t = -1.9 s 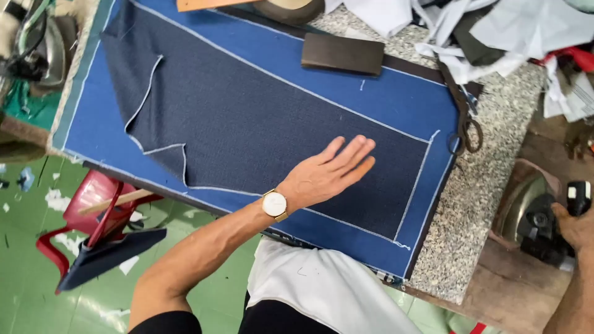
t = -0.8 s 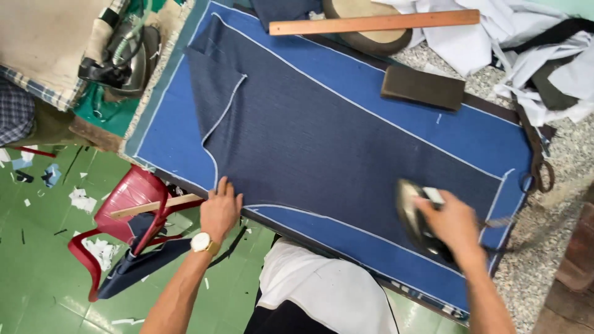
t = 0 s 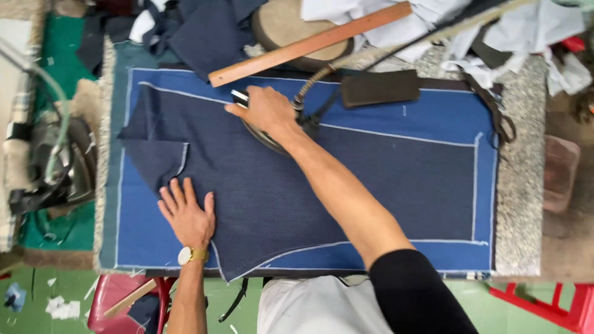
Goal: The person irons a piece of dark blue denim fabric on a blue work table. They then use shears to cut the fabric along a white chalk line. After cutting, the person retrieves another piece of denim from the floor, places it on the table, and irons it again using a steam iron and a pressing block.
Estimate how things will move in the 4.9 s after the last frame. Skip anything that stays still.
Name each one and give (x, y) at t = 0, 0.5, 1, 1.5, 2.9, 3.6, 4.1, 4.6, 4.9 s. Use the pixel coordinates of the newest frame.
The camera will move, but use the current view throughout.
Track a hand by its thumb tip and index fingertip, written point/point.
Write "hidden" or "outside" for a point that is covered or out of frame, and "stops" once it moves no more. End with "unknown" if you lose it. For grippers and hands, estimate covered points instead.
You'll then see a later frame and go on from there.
steam iron with black handle: (274, 125) (378, 169) (505, 181) (441, 187) (501, 239) (370, 230) (304, 169) (458, 183) (492, 189)
left hand: (210, 194)/(187, 179) (210, 196)/(187, 179) (206, 205)/(185, 199) (203, 206)/(183, 199) (196, 220)/(184, 207) stops
right hand: (230, 107)/(252, 102) (336, 147)/(346, 149) (490, 146)/(491, 154) (406, 159)/(420, 161) (497, 201)/(502, 210) (324, 232)/(333, 221) (260, 159)/(272, 153) (432, 147)/(430, 157) (491, 148)/(505, 158)

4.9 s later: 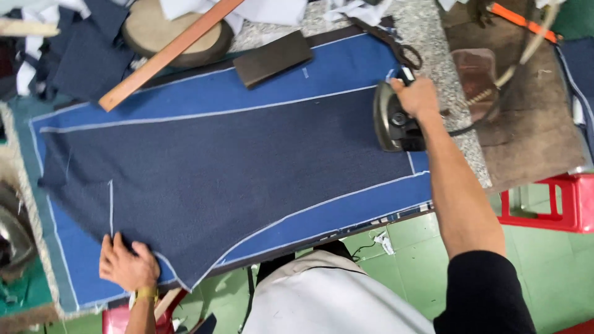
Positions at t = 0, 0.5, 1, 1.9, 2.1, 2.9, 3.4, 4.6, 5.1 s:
steam iron with black handle: (401, 117) (309, 171) (222, 234) (409, 151) (428, 152) (495, 76) stops
large black tailor's shears: (390, 41) (390, 41) (390, 41) (390, 41) (390, 41) (390, 41) (395, 38) (447, 113) (443, 94)
left hand: (135, 244)/(119, 235) (136, 243)/(119, 234) (138, 242)/(121, 232) (258, 195)/(240, 183) (298, 175)/(282, 166) (296, 174)/(279, 163) (297, 173)/(280, 162) (372, 152)/(368, 141) (373, 152)/(368, 140)
right hand: (391, 79)/(410, 85) (270, 173)/(283, 166) (177, 271)/(193, 257) (401, 124)/(413, 128) (421, 131)/(431, 137) (492, 41)/(504, 57) (423, 62)/(415, 49) (464, 127)/(457, 117) (460, 111)/(454, 99)

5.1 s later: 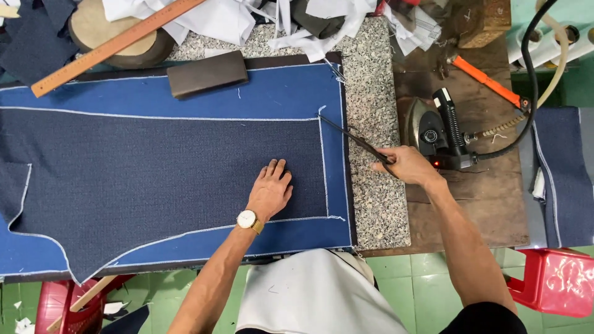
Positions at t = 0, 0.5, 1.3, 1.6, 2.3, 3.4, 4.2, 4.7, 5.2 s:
large black tailor's shears: (364, 145) (368, 210) (317, 282) (317, 275) (351, 205) (323, 86) stops
dark denim trouser panel with white stitched edges: (139, 181) (139, 181) (139, 181) (139, 181) (139, 181) (149, 175) (219, 207) (182, 161) (140, 148)
left hand: (291, 188)/(288, 175) (290, 189)/(288, 174) (288, 189)/(289, 171) (286, 192)/(289, 171) (283, 194)/(283, 173) (128, 219)/(107, 211) (125, 154)/(126, 123) outside outside
right hand: (370, 166)/(375, 152) (373, 234)/(369, 238) (304, 306)/(312, 290) (300, 295)/(313, 289) (344, 231)/(362, 216) (301, 136)/(304, 116) (425, 215)/(430, 206) (427, 179)/(416, 162) (352, 200)/(342, 186)

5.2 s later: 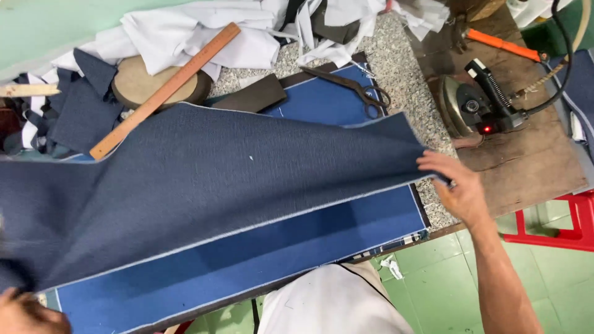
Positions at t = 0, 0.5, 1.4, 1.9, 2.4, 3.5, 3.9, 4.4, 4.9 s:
dark denim trouser panel with white stitched edges: (213, 181) (232, 225) (233, 203) (238, 195) (331, 210) outside (591, 100) stops
left hand: (43, 312)/(36, 319) (68, 310)/(70, 297) (79, 196)/(70, 199) (240, 239)/(254, 238) (275, 201)/(273, 192) outside outside (469, 250)/(471, 256) outside
right hand: (434, 177)/(422, 167) (414, 216)/(412, 214) (406, 164)/(414, 161) (372, 197)/(370, 211) (513, 280)/(509, 274) outside outside (490, 247)/(482, 247) (442, 259)/(438, 266)

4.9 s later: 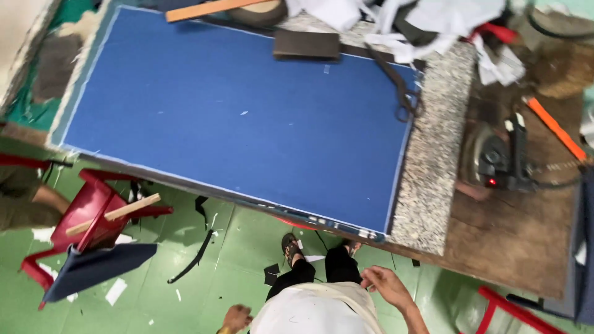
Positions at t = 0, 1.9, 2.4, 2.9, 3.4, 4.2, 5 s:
dark denim trouser panel with chalk marks: (97, 266) (68, 245) (104, 214) (151, 174) (212, 121) (226, 113) (283, 116)
left hand: (252, 309)/(252, 314) (91, 263)/(78, 267) unknown
right hand: (366, 271)/(360, 278) (230, 173)/(228, 173) (241, 166)/(240, 154) (333, 167)/(356, 133) (353, 173)/(359, 160) (308, 150)/(308, 148) (390, 105)/(388, 103)

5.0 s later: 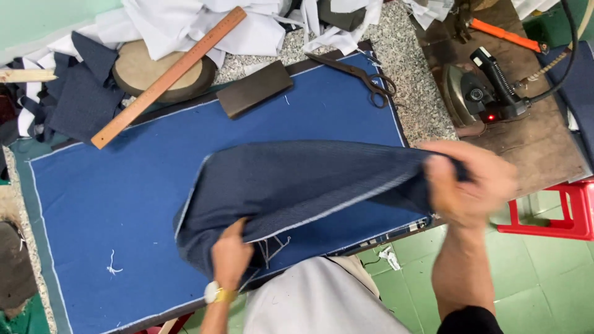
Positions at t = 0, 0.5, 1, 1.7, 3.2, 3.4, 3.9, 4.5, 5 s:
large black tailor's shears: (362, 76) (362, 76) (362, 76) (362, 76) (356, 75) (362, 79) (439, 139) (388, 150) (381, 141)
dark denim trouser panel with chalk marks: (297, 190) (226, 161) (194, 165) (206, 199) (207, 204) stops
left hand: (243, 243)/(243, 218) (6, 212)/(5, 185) unknown
right hand: (431, 151)/(422, 147) (379, 94)/(372, 94) (367, 170)/(362, 166) (344, 224)/(340, 221) (375, 97)/(369, 87) (380, 100)/(375, 86) (445, 156)/(436, 154) (395, 164)/(389, 169) (382, 166)/(384, 159)

